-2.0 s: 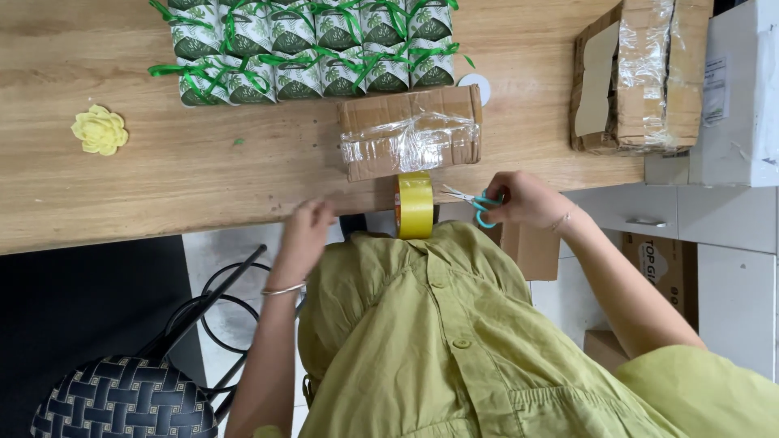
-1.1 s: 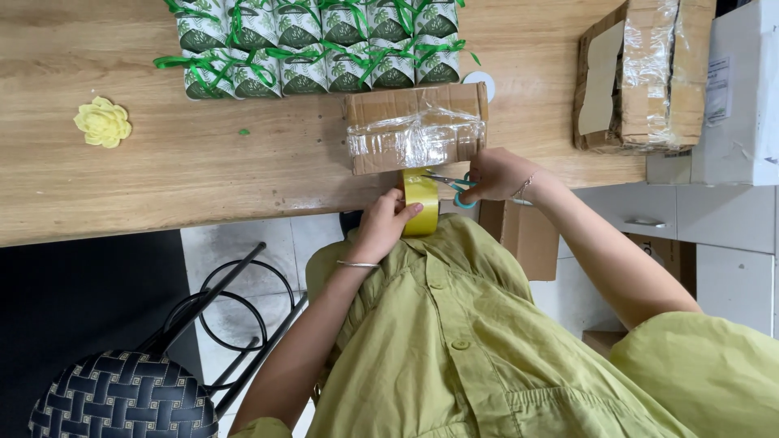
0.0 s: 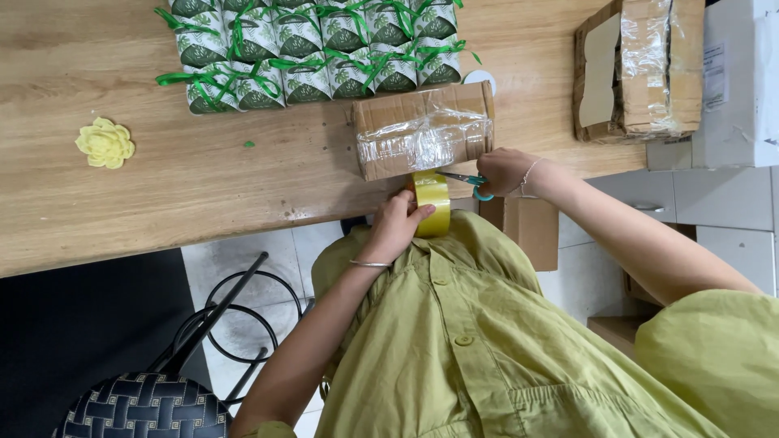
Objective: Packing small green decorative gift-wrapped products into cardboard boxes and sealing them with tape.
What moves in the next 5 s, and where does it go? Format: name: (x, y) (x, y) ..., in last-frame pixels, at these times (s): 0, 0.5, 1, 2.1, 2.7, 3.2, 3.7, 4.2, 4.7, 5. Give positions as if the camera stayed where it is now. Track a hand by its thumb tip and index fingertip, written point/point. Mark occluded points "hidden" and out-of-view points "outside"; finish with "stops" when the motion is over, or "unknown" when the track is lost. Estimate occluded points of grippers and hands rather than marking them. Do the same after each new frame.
yellow tape roll: (432, 204) (431, 206) (433, 208) (374, 228) (260, 166) (265, 152) (295, 165) (302, 154) (293, 144) (293, 144)
teal-handled scissors: (470, 181) (464, 185) (467, 187) (509, 162) (513, 138) (527, 112) stops
taped brown cardboard box: (424, 130) (424, 130) (424, 130) (424, 130) (424, 130) (413, 113) (448, 106) outside outside outside
left hand: (433, 206)/(421, 201) (433, 210)/(420, 204) (435, 210)/(423, 204) (359, 232)/(367, 229) (273, 172)/(264, 181) (287, 169)/(278, 168) (325, 189)/(311, 175) (340, 169)/(314, 170) (373, 184)/(345, 179) (434, 134)/(406, 125)
right hand: (480, 194)/(494, 184) (472, 203)/(489, 188) (474, 205)/(491, 192) (511, 171)/(518, 164) (498, 127)/(503, 115) (422, 164)/(384, 92) (465, 154)/(422, 79) outside outside (668, 27)/(721, 16)

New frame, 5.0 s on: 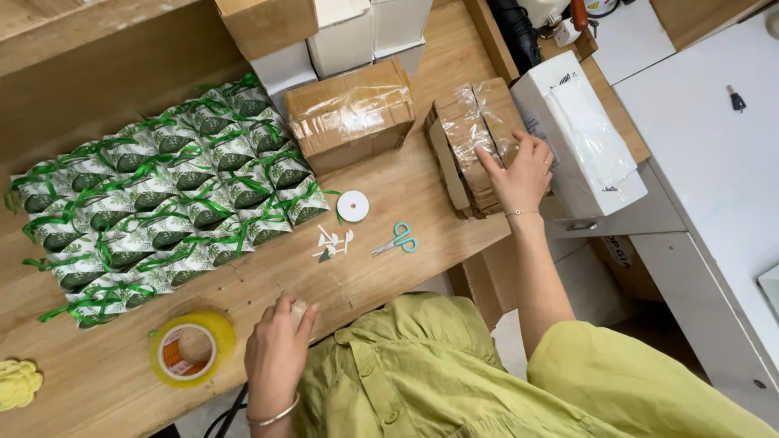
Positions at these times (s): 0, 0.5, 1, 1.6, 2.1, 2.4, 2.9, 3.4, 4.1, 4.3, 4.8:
worn cardboard box with creased flaps: (478, 146) (488, 154) (408, 226) (323, 299) (325, 298) (331, 304) (332, 300) (330, 307) (328, 316) stops
left hand: (311, 309)/(289, 303) (339, 323)/(319, 306) (330, 310)/(305, 275) (274, 339)/(252, 338) (277, 345)/(256, 344) (281, 338)/(246, 324) (344, 294)/(305, 267) (336, 298)/(309, 275) (329, 278)/(322, 269) (331, 294)/(322, 280) (327, 291)/(321, 284)
right hand: (475, 152)/(511, 132) (469, 193)/(506, 133) (436, 280)/(443, 202) (336, 320)/(303, 254) (342, 298)/(310, 246) (329, 260)/(333, 254) (332, 235)/(338, 239) (326, 223)/(333, 230) (328, 256)/(330, 258) (339, 270)/(344, 272) (338, 285)/(331, 272)

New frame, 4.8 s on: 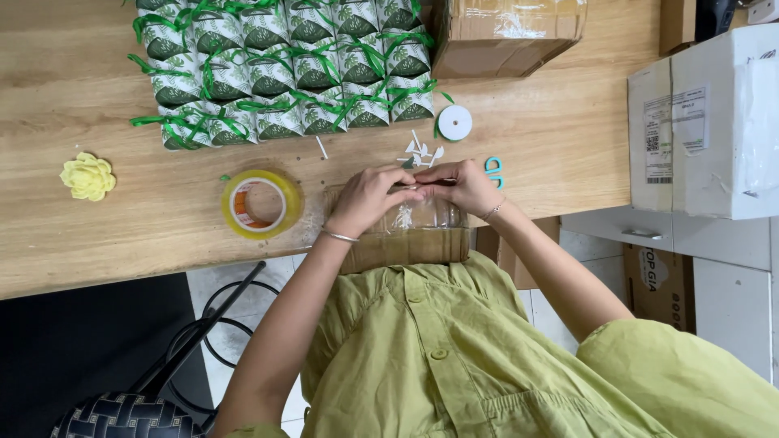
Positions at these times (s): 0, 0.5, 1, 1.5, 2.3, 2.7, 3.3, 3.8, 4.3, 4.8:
worn cardboard box with creased flaps: (397, 223) (397, 223) (397, 205) (399, 200) (414, 198) (409, 200) (402, 197) (400, 199) (401, 199) (393, 198)
green and white gift box with ribbon: (410, 100) (410, 100) (410, 100) (410, 100) (410, 100) (410, 100) (410, 100) (419, 94) (364, 215) (351, 212)
left hand: (421, 191)/(413, 184) (405, 220)/(391, 179) (372, 270)/(373, 265) (372, 268)/(387, 248) (387, 242)/(354, 162) (336, 213)/(326, 194) (321, 226)/(300, 209) (370, 276)/(301, 193) stops
right hand: (424, 192)/(419, 178) (435, 226)/(427, 175) (442, 159)/(437, 148) (432, 126)/(452, 119) (484, 193)/(479, 143) (490, 185)/(495, 156) (473, 86)/(478, 62) (435, 83)/(432, 76) (380, 203)/(389, 196) (353, 194)/(363, 203)

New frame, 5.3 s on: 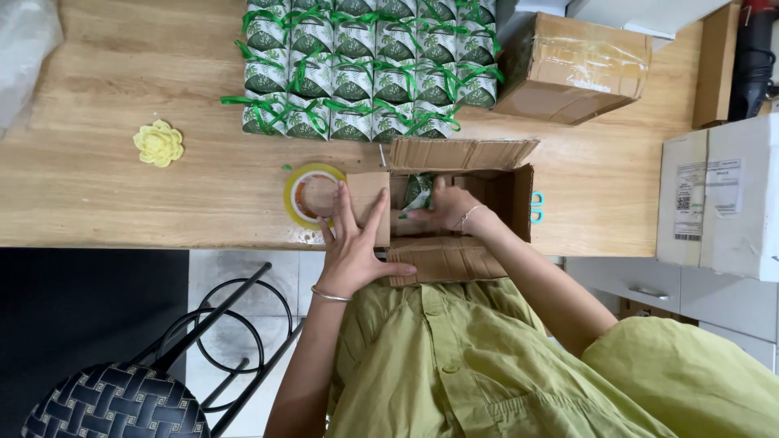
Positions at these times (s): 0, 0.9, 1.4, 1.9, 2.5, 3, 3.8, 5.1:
green and white gift box with ribbon: (435, 122) (430, 112) (437, 114) (474, 202) (457, 198) stops
green and white gift box with ribbon: (477, 88) (477, 88) (477, 88) (477, 88) (477, 88) (468, 78) (473, 199) (486, 195)
left hand: (415, 277)/(380, 189) (414, 277)/(378, 188) (418, 273)/(383, 183) (409, 229)/(415, 195) (418, 229)/(423, 193) (425, 267)/(393, 193) (421, 272)/(393, 190) (401, 223)/(376, 160)
right hand: (413, 213)/(438, 187) (427, 117)/(424, 109) (443, 105)/(445, 95) (489, 184)/(498, 179) (459, 185)/(467, 176) (475, 73)/(471, 65) (481, 193)/(492, 183) (523, 222)/(567, 175)

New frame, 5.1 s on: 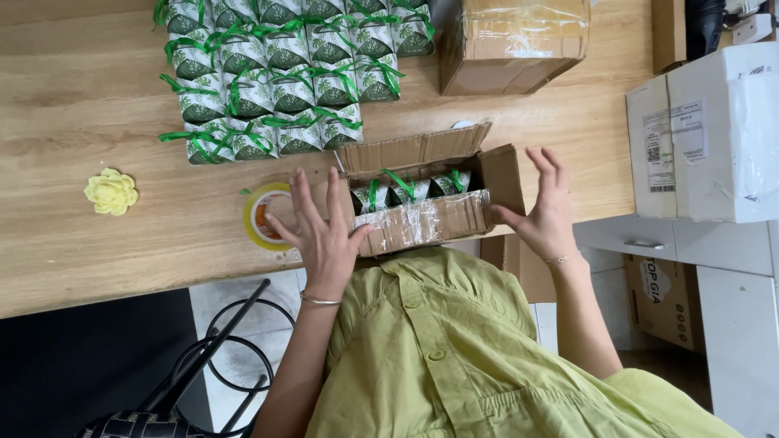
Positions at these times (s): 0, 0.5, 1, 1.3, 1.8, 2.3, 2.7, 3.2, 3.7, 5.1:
yellow tape roll: (276, 217) (276, 217) (276, 217) (276, 217) (276, 217) (276, 217) (276, 217) (264, 219) (344, 244) (403, 226)
left hand: (375, 226)/(336, 169) (421, 267)/(411, 247) (428, 268)/(412, 268) (398, 267)/(344, 221) (404, 272)/(386, 219) (376, 241)/(317, 205) (374, 243)/(324, 214) (306, 236)/(282, 218) (387, 257)/(360, 222) (451, 250)/(399, 190)
right hand: (496, 205)/(530, 150) (503, 180)/(508, 175) (478, 188)/(482, 191) (462, 212)/(464, 207) (477, 258)/(463, 227) (446, 177)/(470, 101) (433, 235)/(423, 217) (431, 219)/(419, 202) (431, 221)/(421, 204) (432, 189)/(425, 183)

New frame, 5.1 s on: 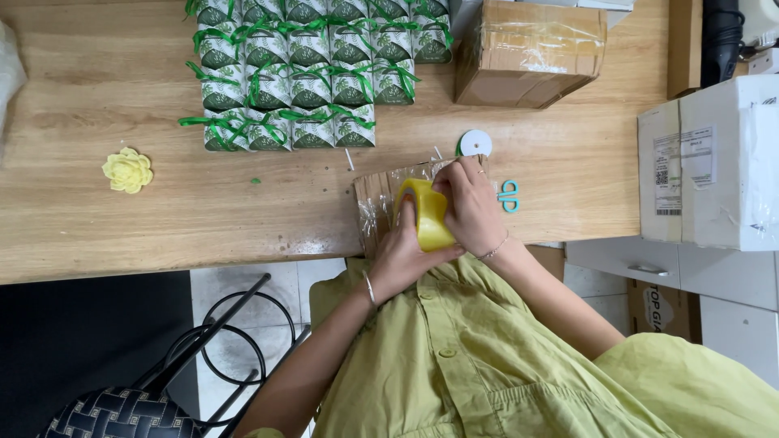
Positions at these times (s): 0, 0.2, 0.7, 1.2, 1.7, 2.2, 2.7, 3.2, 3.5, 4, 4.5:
yellow tape roll: (424, 215) (427, 208) (458, 209) (465, 237) (469, 224) (461, 228) (445, 228) (450, 257) (447, 275) (428, 263) (425, 254)
worn cardboard box with creased flaps: (414, 204) (414, 204) (414, 204) (414, 204) (414, 204) (414, 204) (424, 204) (418, 206) (414, 203) (403, 195) (400, 185)
left hand: (462, 252)/(414, 190) (460, 227)/(426, 182) (493, 256)/(469, 216) (487, 252)/(480, 232) (465, 210)/(474, 214) (452, 207)/(462, 209) (441, 210)/(454, 214) (446, 241)/(459, 242) (440, 256)/(454, 261) (427, 245)/(432, 253) (424, 234)/(427, 240)
right hand: (448, 191)/(442, 184) (456, 195)/(452, 188) (505, 119)/(506, 127) (437, 100)/(437, 99) (416, 157)/(418, 157) (427, 165)/(427, 150) (446, 239)/(435, 181) (443, 235)/(428, 176) (442, 248)/(424, 174) (439, 235)/(428, 166) (399, 229)/(380, 174)

